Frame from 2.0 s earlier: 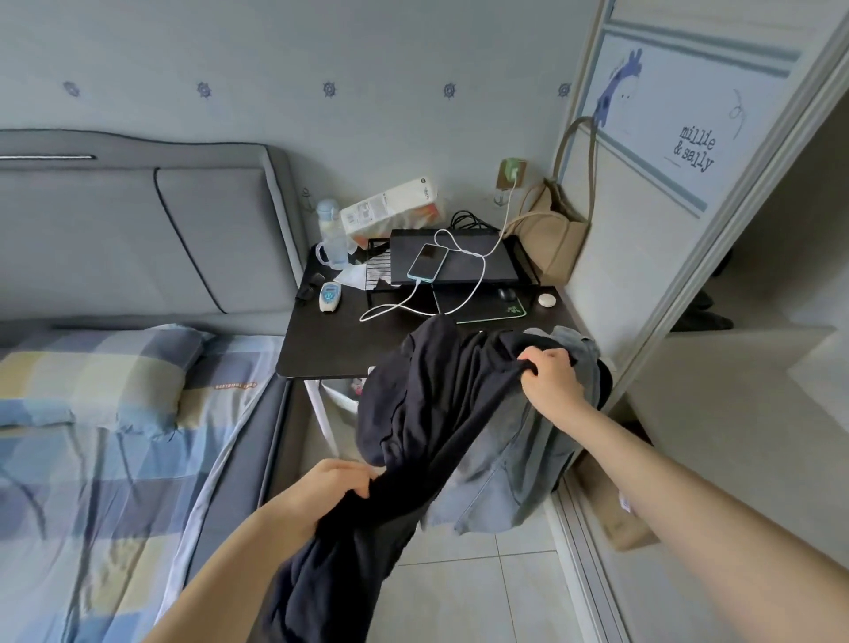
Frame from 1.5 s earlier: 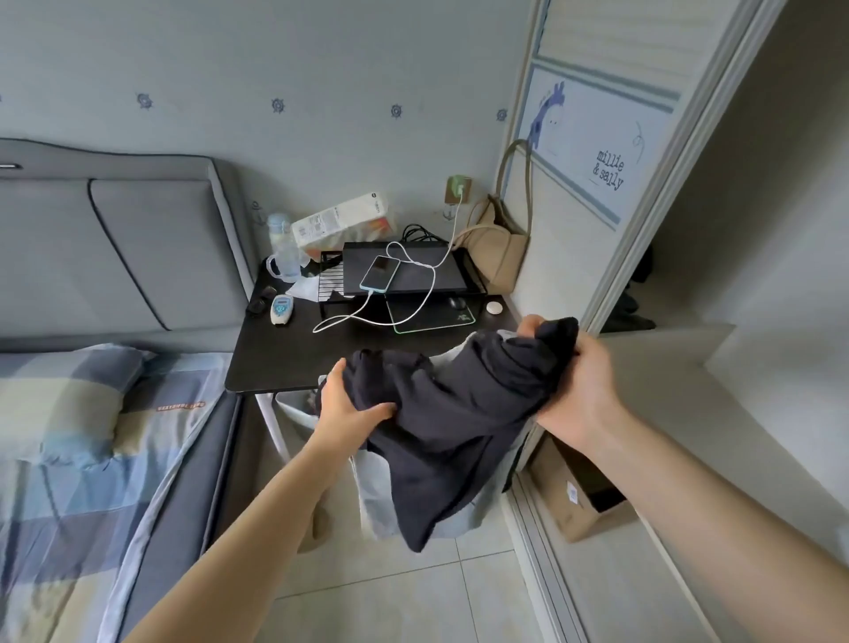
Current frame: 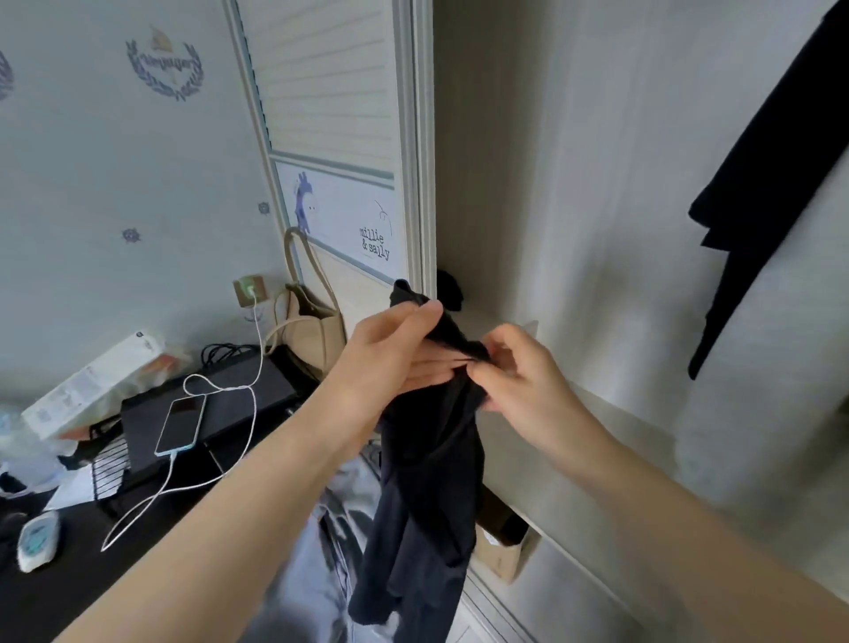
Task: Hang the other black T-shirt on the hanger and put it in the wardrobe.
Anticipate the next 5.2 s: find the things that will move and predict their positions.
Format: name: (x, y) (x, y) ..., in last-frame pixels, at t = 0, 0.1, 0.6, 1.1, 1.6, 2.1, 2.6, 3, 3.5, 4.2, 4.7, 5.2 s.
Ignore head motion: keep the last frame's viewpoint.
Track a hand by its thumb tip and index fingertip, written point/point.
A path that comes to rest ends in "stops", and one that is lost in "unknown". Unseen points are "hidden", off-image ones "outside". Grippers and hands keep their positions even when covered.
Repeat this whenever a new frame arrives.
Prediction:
black T-shirt: (424, 491) (424, 462) (457, 419) (561, 394) (562, 243) (568, 153) (562, 143) (546, 149) (506, 185) (481, 309) (508, 314) (530, 287)
white wire hanger: hidden hidden hidden outside outside outside outside outside outside (649, 113) (634, 170) (619, 150)
left hand: (440, 305)/(447, 336) (429, 302)/(409, 332) (466, 346)/(441, 350) (501, 284)/(507, 292) (574, 98)/(569, 136) outside (604, 29)/(612, 35) (570, 74)/(580, 78) (523, 119)/(536, 114) (529, 191)/(510, 206) (535, 181)/(540, 189) (559, 100)/(592, 78)
right hand: (464, 359)/(469, 355) (465, 344)/(462, 342) (469, 293)/(452, 290) (625, 263)/(626, 271) (674, 137)/(678, 164) outside outside outside outside (702, 56)/(665, 98) (805, 89)/(716, 152) (715, 166)/(655, 156)

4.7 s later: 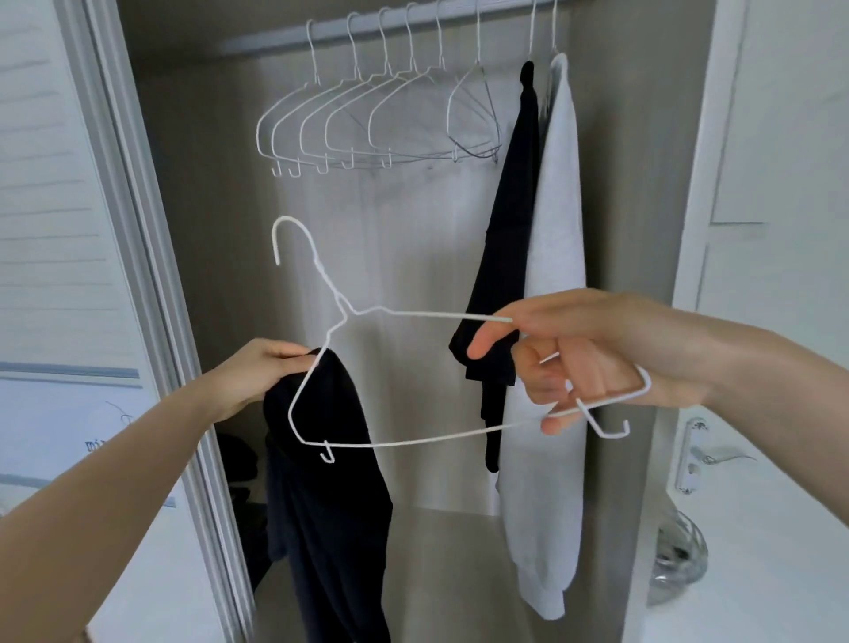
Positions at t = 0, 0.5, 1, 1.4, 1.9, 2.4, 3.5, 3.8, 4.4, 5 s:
black T-shirt: (332, 504) (351, 479) (282, 510) (244, 535) (237, 571) (260, 568) (308, 541) (344, 462) (422, 348) (435, 240)
white wire hanger: (418, 371) (397, 348) (368, 362) (328, 348) (321, 382) (266, 390) (301, 357) (311, 291) (412, 50) (475, 3)
left hand: (320, 360)/(327, 365) (328, 301)/(350, 281) (316, 259)/(304, 303) (292, 261)/(297, 306) (291, 303)/(296, 347) (213, 315)/(216, 362) (228, 378)/(189, 418) (278, 337)/(278, 335) (471, 293)/(439, 201) (413, 205)/(414, 210)
right hand: (513, 328)/(474, 361) (474, 365)/(427, 354) (380, 440)/(344, 450) (310, 555)/(290, 493) (300, 525)/(287, 462) (387, 556)/(376, 523) (449, 387)/(433, 415) (430, 289)/(409, 321) (382, 103)/(404, 112) (453, 43)/(451, 41)

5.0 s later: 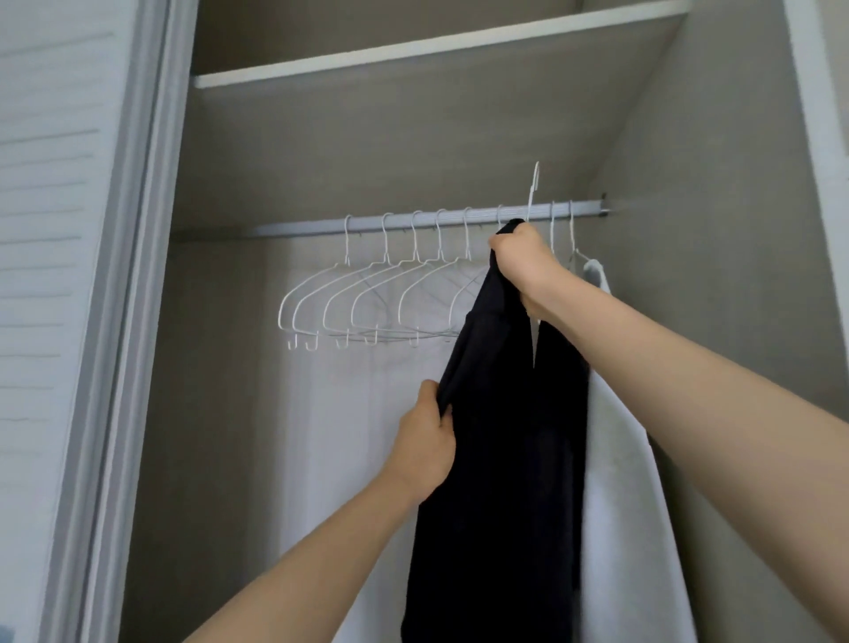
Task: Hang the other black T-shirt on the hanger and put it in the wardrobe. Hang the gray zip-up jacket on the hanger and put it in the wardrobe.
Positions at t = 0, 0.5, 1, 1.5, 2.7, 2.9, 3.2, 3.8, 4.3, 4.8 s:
black T-shirt: (484, 451) (512, 446) (503, 496) (519, 518) stops
white wire hanger: (528, 219) (519, 255) (508, 263) hidden hidden hidden hidden hidden hidden hidden
left hand: (450, 397)/(449, 402) (487, 464)/(487, 436) (462, 527)/(472, 539) outside unknown
right hand: (498, 246)/(497, 245) (521, 280)/(517, 287) (499, 400)/(501, 363) outside unknown

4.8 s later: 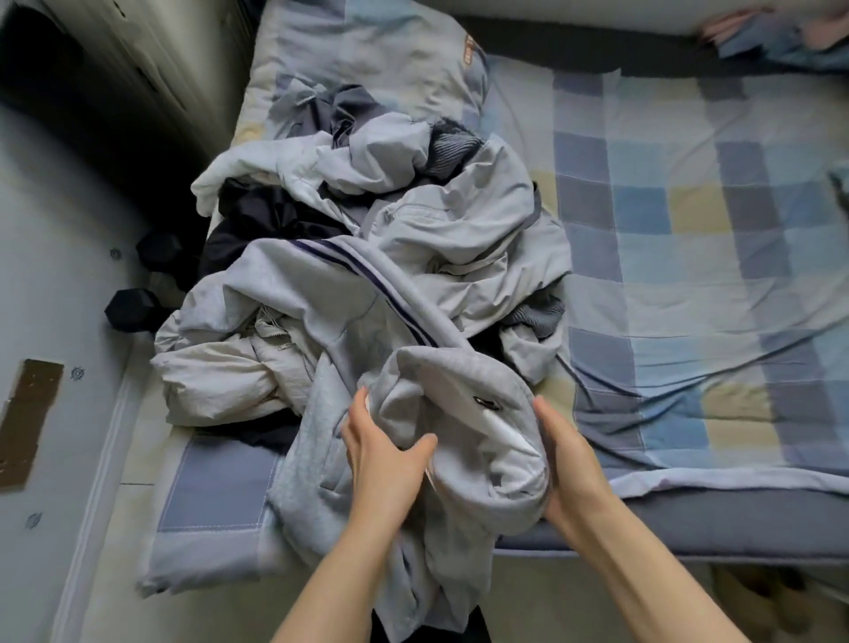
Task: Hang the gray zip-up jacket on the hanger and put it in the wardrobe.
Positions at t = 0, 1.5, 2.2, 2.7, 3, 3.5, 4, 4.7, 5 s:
gray zip-up jacket: (411, 424) outside hidden hidden hidden hidden hidden hidden hidden

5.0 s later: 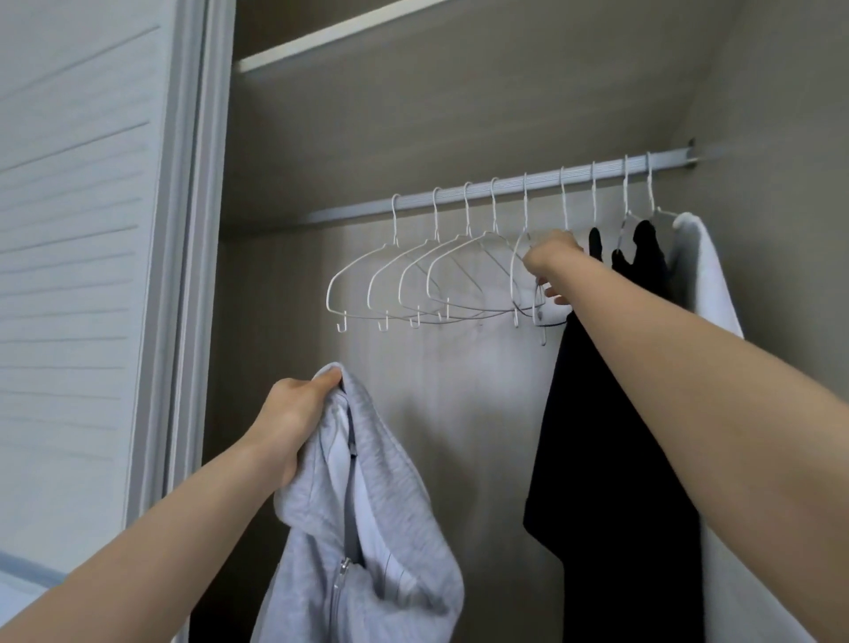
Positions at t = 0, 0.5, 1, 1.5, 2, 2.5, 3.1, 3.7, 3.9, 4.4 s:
gray zip-up jacket: (365, 537) (340, 559) outside outside outside hidden hidden hidden hidden hidden
white wire hanger: (557, 278) (572, 229) (591, 323) outside hidden outside outside outside outside outside
left hand: (342, 371)/(348, 405) (346, 392)/(344, 417) (353, 526)/(334, 529) outside outside outside outside outside outside (251, 591)/outside
right hand: (533, 259)/(543, 252) (551, 198)/(549, 202) (582, 275)/(570, 277) unknown

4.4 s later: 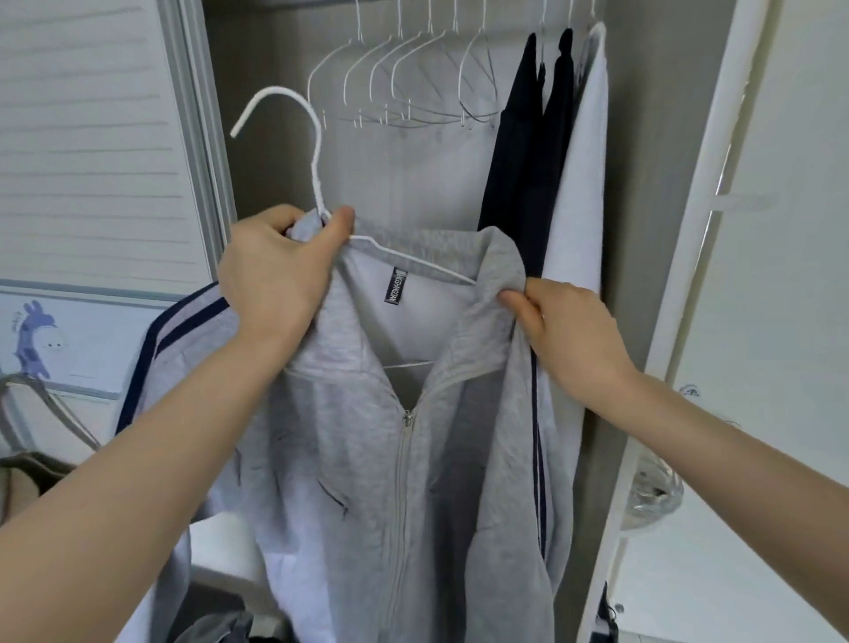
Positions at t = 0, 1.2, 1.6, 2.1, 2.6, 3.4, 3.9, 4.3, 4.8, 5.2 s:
gray zip-up jacket: (398, 444) (401, 449) (429, 377) (496, 302) (463, 244) (475, 185) (482, 179) (479, 179) (482, 184) (496, 173)
white wire hanger: (365, 265) (427, 277) (459, 184) (547, 17) (541, 6) (486, 19) outside outside (483, 5) (481, 8)
left hand: (343, 201)/(312, 255) (283, 259)/(279, 289) (324, 203)/(334, 232) (455, 146)/(471, 167) (459, 212)/(451, 118) (458, 187)/(456, 120) (457, 179)/(460, 111) (452, 177)/(460, 112) (454, 186)/(467, 121) (460, 161)/(487, 103)
right hand: (504, 290)/(531, 325) (542, 333)/(544, 355) (569, 222)/(541, 247) (530, 70)/(530, 79) (487, 62)/(480, 65) (474, 71)/(484, 69) (488, 53)/(495, 54) (496, 58)/(502, 55) (484, 70)/(492, 69) (524, 55)/(523, 34)

